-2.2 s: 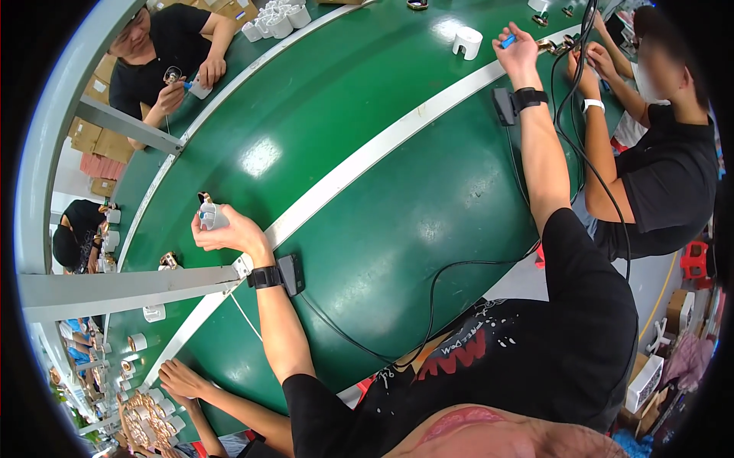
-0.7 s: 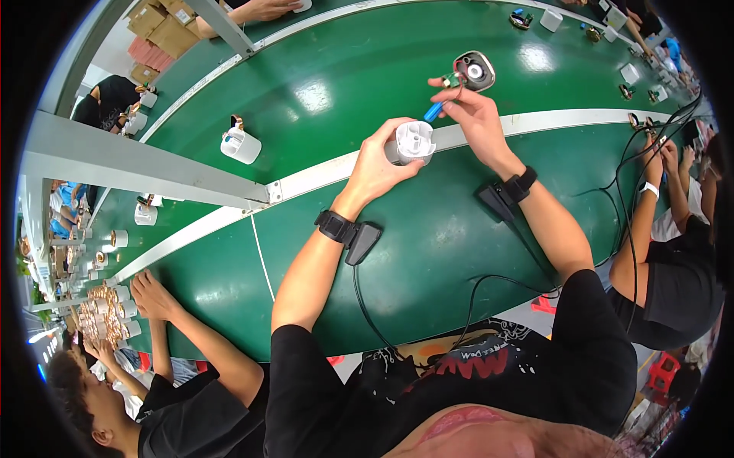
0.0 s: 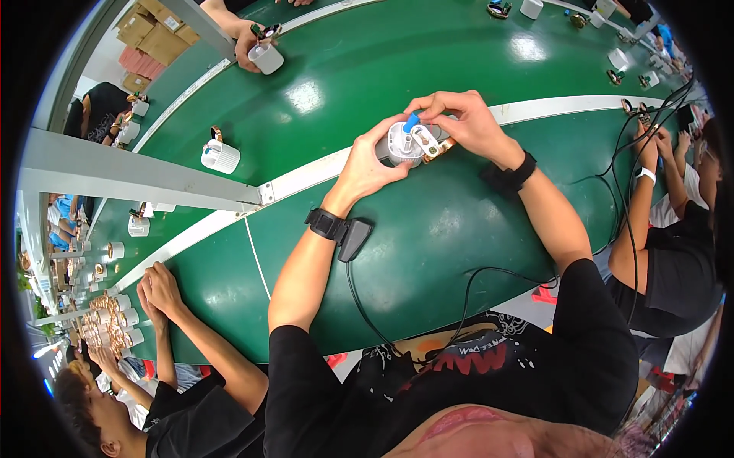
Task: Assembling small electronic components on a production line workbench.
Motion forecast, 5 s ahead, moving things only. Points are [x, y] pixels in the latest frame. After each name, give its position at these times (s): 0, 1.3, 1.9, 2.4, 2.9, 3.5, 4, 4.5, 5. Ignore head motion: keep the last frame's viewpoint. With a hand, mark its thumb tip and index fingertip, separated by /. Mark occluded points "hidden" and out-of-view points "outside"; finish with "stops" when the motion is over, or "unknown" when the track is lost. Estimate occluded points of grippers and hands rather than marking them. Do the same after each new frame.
white plastic housing: [403, 142] [412, 152] [405, 143] [300, 111] [287, 117] [267, 125] [235, 132] stops
speaker module with blue battery: [431, 140] [429, 158] [447, 152] [317, 88] [298, 94] [271, 101] [239, 108] stops
left hand: [411, 165]/[408, 117] [412, 175]/[417, 118] [407, 165]/[409, 121] [300, 119]/[270, 107] [307, 120]/[246, 114] [304, 121]/[247, 130] [322, 127]/[298, 118] [350, 134]/[348, 130] [383, 134]/[382, 130]
right hand: [427, 118]/[423, 118] [452, 144]/[418, 133] [450, 137]/[426, 120] [502, 79]/[509, 92] [515, 85]/[525, 94] [507, 100]/[513, 101] [503, 98]/[507, 99] stops

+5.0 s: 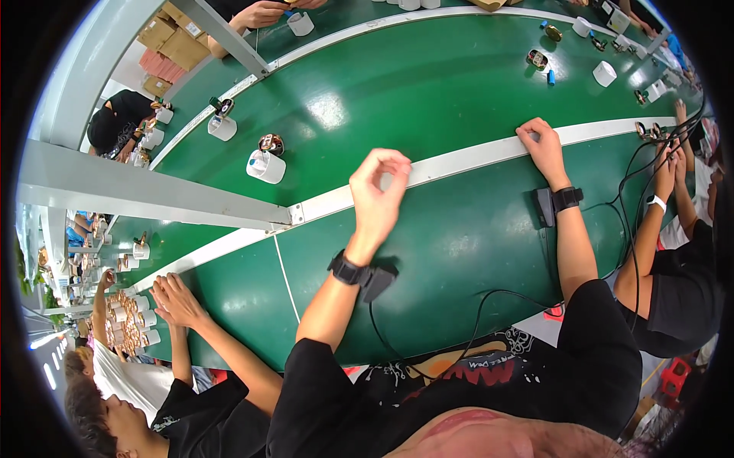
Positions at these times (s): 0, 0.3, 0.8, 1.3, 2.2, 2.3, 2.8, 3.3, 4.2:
white plastic housing: [604, 73] [604, 73] [604, 73] [604, 73] [604, 73] [604, 73] [604, 73] [604, 73] [485, 95]
speaker module with blue battery: [538, 61] [538, 61] [538, 61] [538, 61] [538, 61] [538, 61] [507, 69] [566, 91] [506, 112]
left hand: [408, 169]/[407, 165] [367, 417]/[413, 369] [353, 448]/[381, 420] [345, 412]/[362, 397] [259, 399]/[257, 396] [255, 363]/[250, 367] [340, 162]/[326, 176] [350, 161]/[334, 177] [400, 160]/[382, 142]
right hand: [521, 131]/[524, 130] [523, 131]/[526, 131] [520, 129]/[523, 129] [522, 132]/[526, 132] [518, 130]/[521, 131] [523, 129]/[525, 129] [510, 78]/[524, 71] [561, 78]/[554, 76] [504, 87]/[483, 84]

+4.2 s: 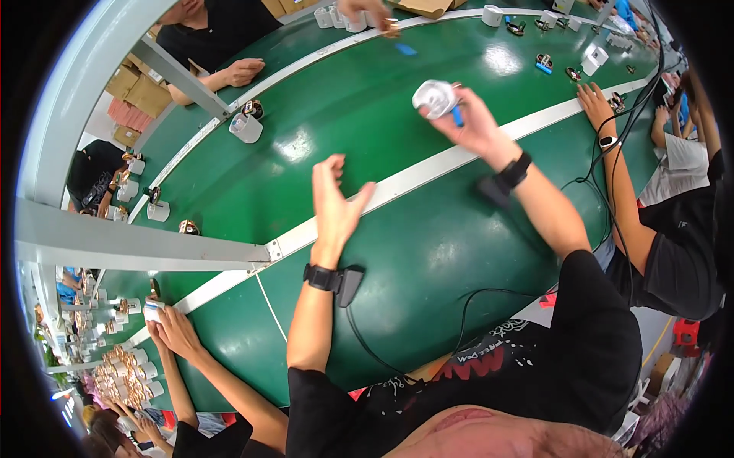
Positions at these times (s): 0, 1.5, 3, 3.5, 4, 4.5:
white plastic housing: [434, 98] [376, 186] [376, 191] stops
speaker module with blue battery: [456, 111] [403, 160] [396, 158] [387, 166] [388, 175] [389, 175]
left hand: [362, 179]/[341, 165] [409, 202]/[370, 168] stops
right hand: [456, 87]/[434, 88] [397, 176]/[399, 163] [405, 168]/[402, 157] [404, 180]/[412, 176] [405, 184]/[402, 177] [409, 187]/[401, 177]

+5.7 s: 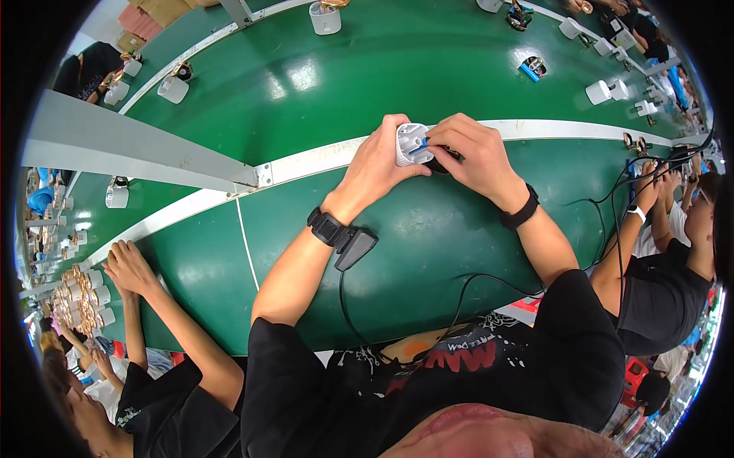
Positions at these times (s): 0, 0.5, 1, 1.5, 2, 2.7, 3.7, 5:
white plastic housing: [413, 144] [411, 144] [428, 141] [309, 93] [314, 90] [311, 88] [252, 110] [252, 110]
speaker module with blue battery: [439, 158] [440, 162] [461, 159] [319, 72] [319, 101] [303, 100] [291, 102] [291, 102]
speaker module with blue battery: [532, 69] [532, 69] [532, 69] [522, 68] [539, 75] [612, 113] [473, 95] [512, 92]
white plastic housing: [598, 93] [598, 93] [598, 93] [598, 93] [598, 93] [579, 87] [398, 119] [428, 141]
left hand: [426, 172]/[406, 124] [424, 175]/[406, 124] [422, 170]/[402, 122] [317, 107]/[270, 87] [298, 116]/[252, 103] [298, 121]/[274, 102] [410, 141]/[378, 96] [427, 168]/[416, 121]
right hand: [436, 149]/[435, 142] [437, 160]/[433, 143] [430, 162]/[424, 141] [512, 82]/[513, 70] [546, 72]/[531, 72] [581, 81]/[595, 88] [451, 105]/[430, 111] [447, 134]/[444, 123]

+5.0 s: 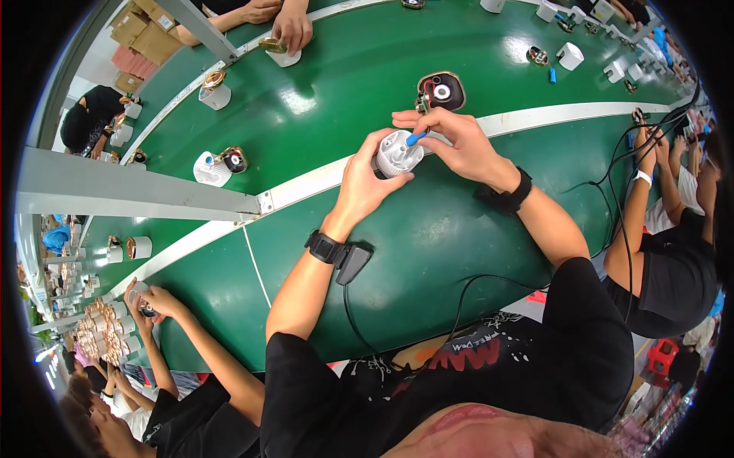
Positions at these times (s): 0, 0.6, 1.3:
speaker module with blue battery: [437, 96] [414, 106] [414, 116]
right hand: [421, 141]/[414, 131] [424, 154]/[401, 138] [409, 198]/[386, 138]

